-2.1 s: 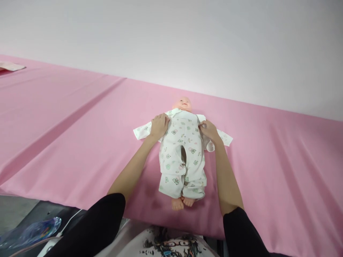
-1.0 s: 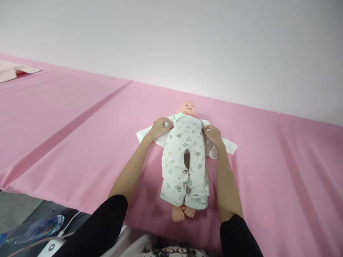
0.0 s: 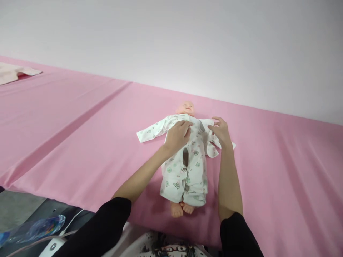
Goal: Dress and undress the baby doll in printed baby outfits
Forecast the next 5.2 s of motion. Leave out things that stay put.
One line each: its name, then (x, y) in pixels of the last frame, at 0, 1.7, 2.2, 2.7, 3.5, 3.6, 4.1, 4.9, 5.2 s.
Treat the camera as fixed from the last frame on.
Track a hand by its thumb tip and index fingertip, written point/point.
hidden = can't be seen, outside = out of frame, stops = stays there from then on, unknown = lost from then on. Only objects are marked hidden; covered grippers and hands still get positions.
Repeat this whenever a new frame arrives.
white printed baby shirt: (184, 129) hidden (181, 141) (183, 137) (182, 139) stops

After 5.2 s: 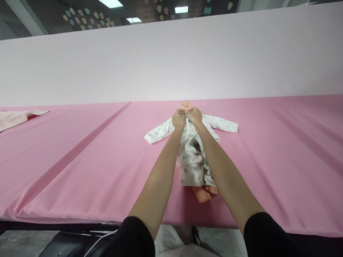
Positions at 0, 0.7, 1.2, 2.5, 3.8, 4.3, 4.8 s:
left hand: (184, 113)/(184, 112) (185, 120)/(187, 118) (189, 118)/(189, 117) (189, 117)/(191, 117) (188, 118)/(189, 118) (190, 127)/(192, 123) (191, 126)/(193, 122)
right hand: (189, 112)/(187, 112) (191, 115)/(187, 115) (193, 118)/(191, 119) (195, 117)/(191, 117) (193, 118)/(191, 121) (197, 127)/(202, 126) (197, 125)/(196, 126)

